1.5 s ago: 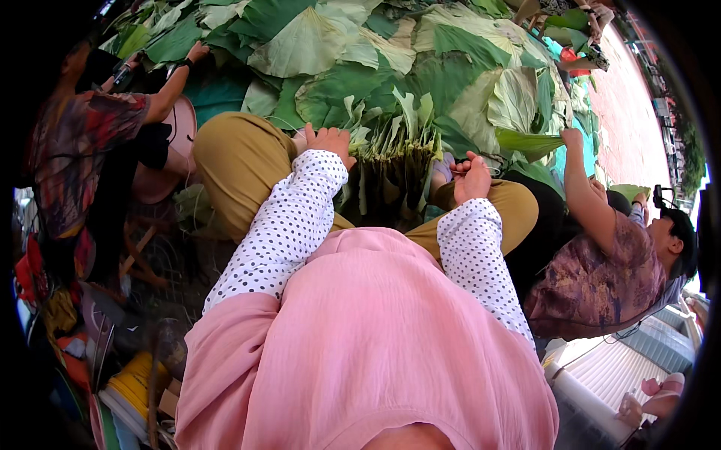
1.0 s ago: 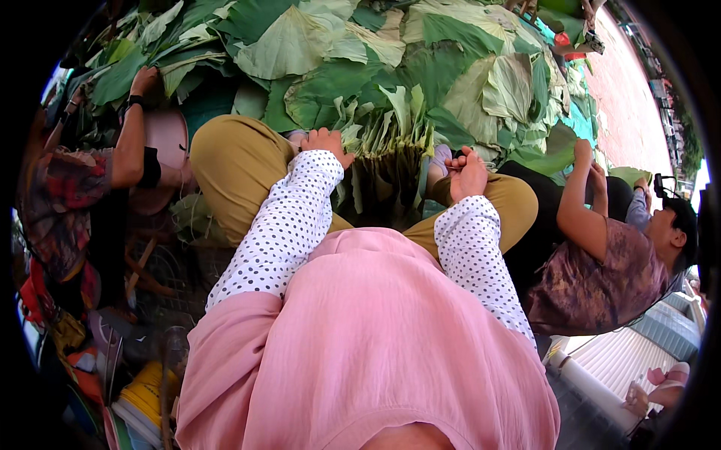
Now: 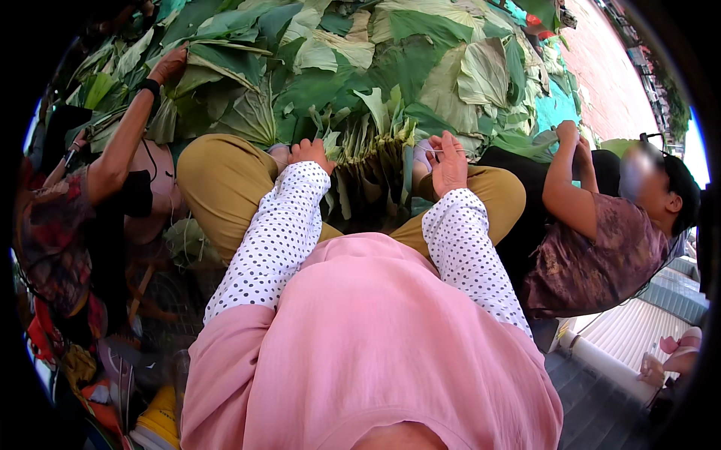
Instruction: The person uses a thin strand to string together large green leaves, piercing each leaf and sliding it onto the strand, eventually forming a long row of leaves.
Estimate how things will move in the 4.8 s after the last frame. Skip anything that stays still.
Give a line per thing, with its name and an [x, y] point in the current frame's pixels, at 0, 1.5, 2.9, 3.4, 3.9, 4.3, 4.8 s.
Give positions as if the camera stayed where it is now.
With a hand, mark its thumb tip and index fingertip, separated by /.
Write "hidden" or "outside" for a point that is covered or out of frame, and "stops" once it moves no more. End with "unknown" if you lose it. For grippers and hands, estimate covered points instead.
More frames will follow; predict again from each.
right hand: [447, 133]/[444, 132] [427, 130]/[427, 124] [415, 138]/[412, 130] [412, 135]/[410, 129] [412, 138]/[409, 128] [402, 139]/[399, 133] [403, 144]/[397, 135]

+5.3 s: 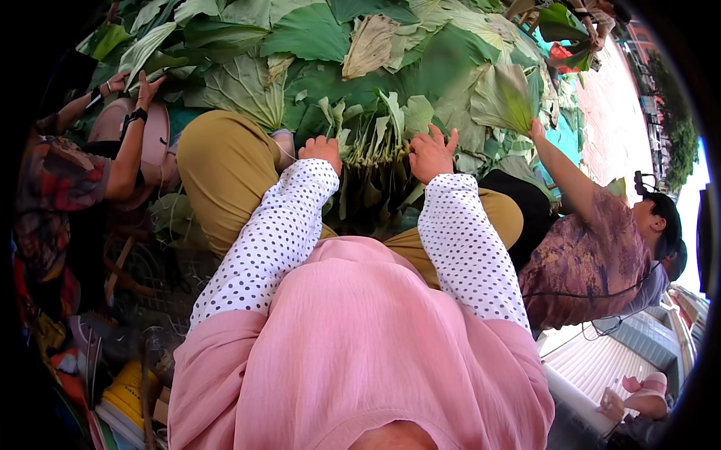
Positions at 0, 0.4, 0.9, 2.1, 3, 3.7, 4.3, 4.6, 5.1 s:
right hand: [416, 152]/[414, 144] [410, 149]/[407, 143] [412, 148]/[410, 139] [414, 149]/[408, 142] [408, 152]/[410, 138] [400, 153]/[402, 147] [407, 153]/[402, 147] [407, 157]/[396, 152] [391, 161]/[399, 154]

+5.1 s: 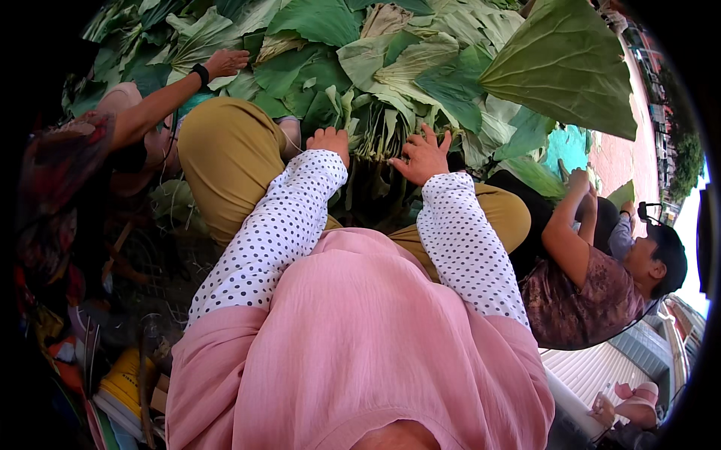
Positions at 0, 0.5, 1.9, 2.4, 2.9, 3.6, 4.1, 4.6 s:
right hand: [398, 157]/[407, 151] [406, 157]/[409, 148] [403, 157]/[395, 144] [397, 156]/[399, 152] [396, 158]/[401, 152] [399, 161]/[397, 154] [392, 160]/[391, 148] [386, 159]/[386, 153]

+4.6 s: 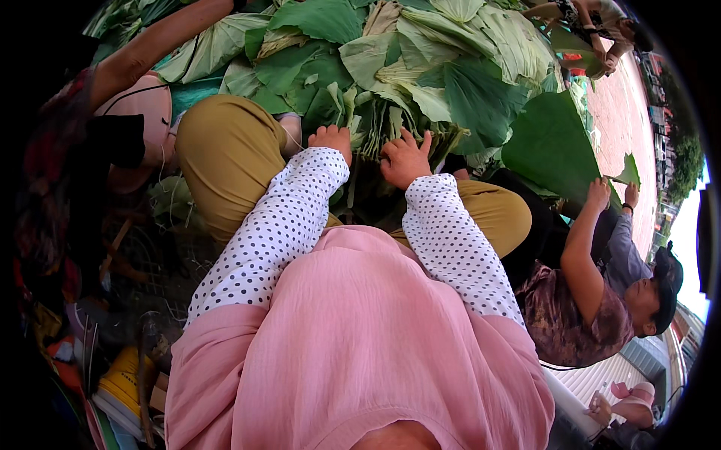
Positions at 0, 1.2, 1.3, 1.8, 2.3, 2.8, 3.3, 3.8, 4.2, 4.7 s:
row of folded green leaves strung on a thin strand: [381, 146] [383, 140] [382, 140] [381, 138] [379, 139] [383, 132] [395, 147] [394, 145] [386, 147] [389, 149]
left hand: [345, 148]/[340, 133] [343, 147]/[343, 138] [343, 147]/[343, 138] [342, 146]/[344, 138] [343, 150]/[341, 139] [347, 153]/[343, 135] [350, 152]/[350, 136] [353, 147]/[342, 142] [325, 155]/[320, 152] [321, 148]/[317, 147]
right hand: [388, 158]/[388, 151] [375, 157]/[384, 150] [378, 158]/[385, 148] [382, 157]/[374, 148] [370, 156]/[376, 150] [365, 154]/[376, 141] [459, 116]/[461, 114] [466, 120]/[451, 127] [473, 120]/[456, 127] [473, 122]/[456, 116]

